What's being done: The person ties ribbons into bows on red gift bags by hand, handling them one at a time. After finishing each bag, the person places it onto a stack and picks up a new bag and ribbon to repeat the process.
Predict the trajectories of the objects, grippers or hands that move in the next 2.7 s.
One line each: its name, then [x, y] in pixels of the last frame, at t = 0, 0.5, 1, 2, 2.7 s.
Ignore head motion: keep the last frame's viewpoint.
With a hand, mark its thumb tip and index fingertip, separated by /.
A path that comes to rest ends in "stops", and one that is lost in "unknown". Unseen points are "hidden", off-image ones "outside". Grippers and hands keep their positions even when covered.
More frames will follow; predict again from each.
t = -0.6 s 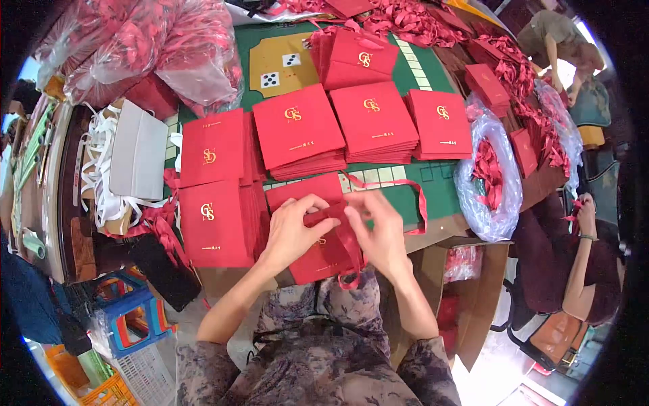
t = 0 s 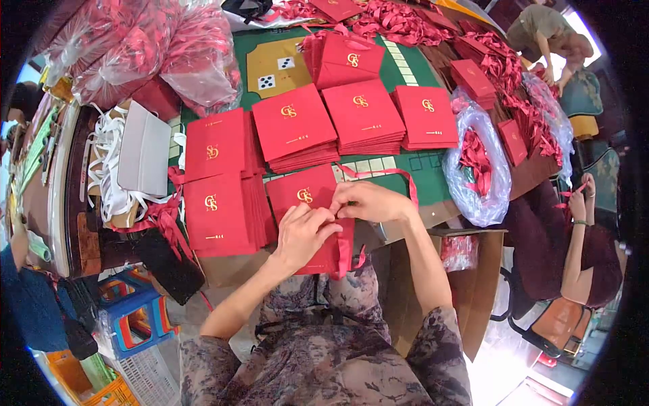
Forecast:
red gift bag with gold logo: [320, 244] [321, 232] [316, 224] [300, 232] [306, 221]
red satin ribbon: [345, 249] [326, 226] [327, 219] [301, 211] [313, 204]
left hand: [339, 229]/[328, 220] [324, 208]/[318, 205] [309, 188]/[305, 182] [290, 230]/[289, 217] [278, 208]/[273, 193]
right hand: [341, 215]/[335, 212] [345, 157]/[346, 155] [344, 248]/[355, 241] [298, 248]/[294, 227] [316, 236]/[312, 224]

